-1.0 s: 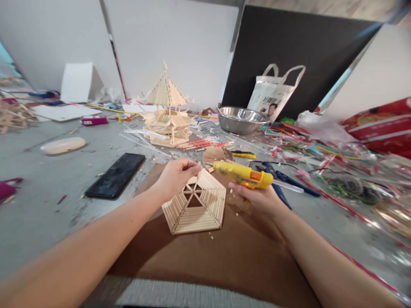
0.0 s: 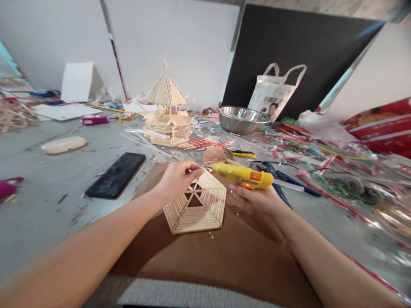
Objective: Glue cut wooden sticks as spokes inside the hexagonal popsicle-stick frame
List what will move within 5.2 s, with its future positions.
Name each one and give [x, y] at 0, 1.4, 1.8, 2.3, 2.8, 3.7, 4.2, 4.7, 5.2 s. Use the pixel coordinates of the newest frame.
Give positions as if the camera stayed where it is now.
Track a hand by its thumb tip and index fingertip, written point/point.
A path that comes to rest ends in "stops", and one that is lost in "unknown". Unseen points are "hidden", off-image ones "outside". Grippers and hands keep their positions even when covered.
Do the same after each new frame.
yellow hot glue gun: [244, 175] [249, 167] [248, 167] stops
short cut wooden stick: [201, 169] [201, 200] stops
left hand: [202, 171]/[202, 175] [199, 200]/[198, 204] [201, 202]/[198, 205] [199, 205]/[197, 205] stops
right hand: [230, 187]/[229, 181] [236, 176]/[241, 182] [235, 177]/[240, 182] stops

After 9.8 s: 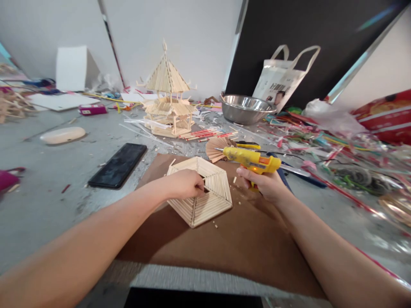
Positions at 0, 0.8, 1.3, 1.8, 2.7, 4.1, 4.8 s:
yellow hot glue gun: [251, 160] [253, 160] [257, 154] [243, 153] [243, 160] stops
left hand: [204, 194]/[200, 196] [201, 195]/[201, 196] [197, 169]/[194, 171] [194, 166]/[187, 161] [200, 194]/[203, 160] [205, 189]/[203, 180] [204, 191]/[203, 197]
right hand: [238, 169]/[244, 174] [239, 169]/[244, 174] [251, 156]/[249, 159] [240, 159]/[247, 168] [202, 194]/[200, 195] [211, 186]/[208, 187] [212, 189]/[212, 190]

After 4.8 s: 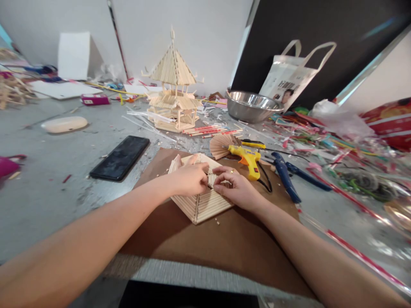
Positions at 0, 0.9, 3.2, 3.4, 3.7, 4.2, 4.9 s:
blue ratchet cutter: [286, 171] [286, 171] [303, 133] [291, 128] [269, 135] [275, 142] [251, 156]
short cut wooden stick: hidden hidden [212, 152] [210, 158] [218, 166] [231, 174] [214, 156]
left hand: [207, 188]/[205, 194] [208, 189]/[202, 194] [212, 155]/[212, 160] [214, 158]/[213, 162] [221, 168]/[219, 172] [230, 177]/[226, 181] [212, 157]/[212, 158]
right hand: [215, 187]/[215, 187] [217, 187]/[217, 188] [297, 150]/[312, 139] [286, 143]/[293, 136] [271, 161]/[265, 149] unknown

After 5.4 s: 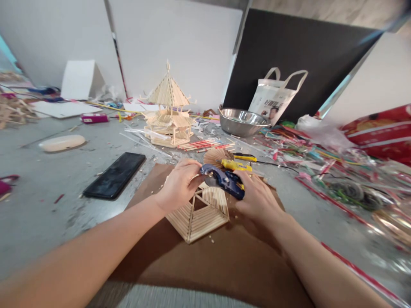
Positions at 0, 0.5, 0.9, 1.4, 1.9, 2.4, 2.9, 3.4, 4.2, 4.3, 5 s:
short cut wooden stick: [201, 175] [201, 175] [201, 175] [201, 174] [201, 175] [200, 175] [200, 175] [200, 175] [208, 175] stops
left hand: [205, 176]/[205, 178] [206, 177]/[206, 178] [207, 177]/[206, 178] [207, 177]/[206, 179] [207, 177]/[207, 179] [205, 178]/[206, 180] [206, 178]/[206, 180] [205, 176]/[205, 179] [206, 177]/[206, 179] [208, 181]/[208, 181] [210, 188]/[209, 189]
right hand: [236, 195]/[231, 175] [236, 196]/[229, 178] [235, 196]/[229, 178] [235, 197]/[228, 179] [236, 196]/[233, 187] [236, 196]/[236, 191] [234, 196]/[236, 192] [233, 194]/[235, 192] [239, 185]/[243, 161] [238, 186]/[243, 161] [235, 187]/[238, 164]

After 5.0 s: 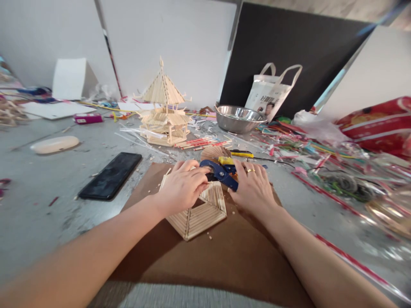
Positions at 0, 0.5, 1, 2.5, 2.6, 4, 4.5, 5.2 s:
blue ratchet cutter: [221, 174] [230, 169] [268, 159] [268, 173] [267, 173] [270, 181] stops
short cut wooden stick: [206, 174] [207, 175] [200, 189] [200, 202] stops
left hand: [207, 185]/[206, 186] [205, 179]/[204, 181] [204, 189]/[199, 193] [199, 205]/[194, 206] [199, 205]/[194, 207] [195, 208]/[195, 209] stops
right hand: [232, 184]/[235, 160] [239, 180]/[244, 156] [261, 168]/[285, 160] [260, 171]/[277, 168] [261, 170]/[276, 167] [215, 211]/[203, 212] stops

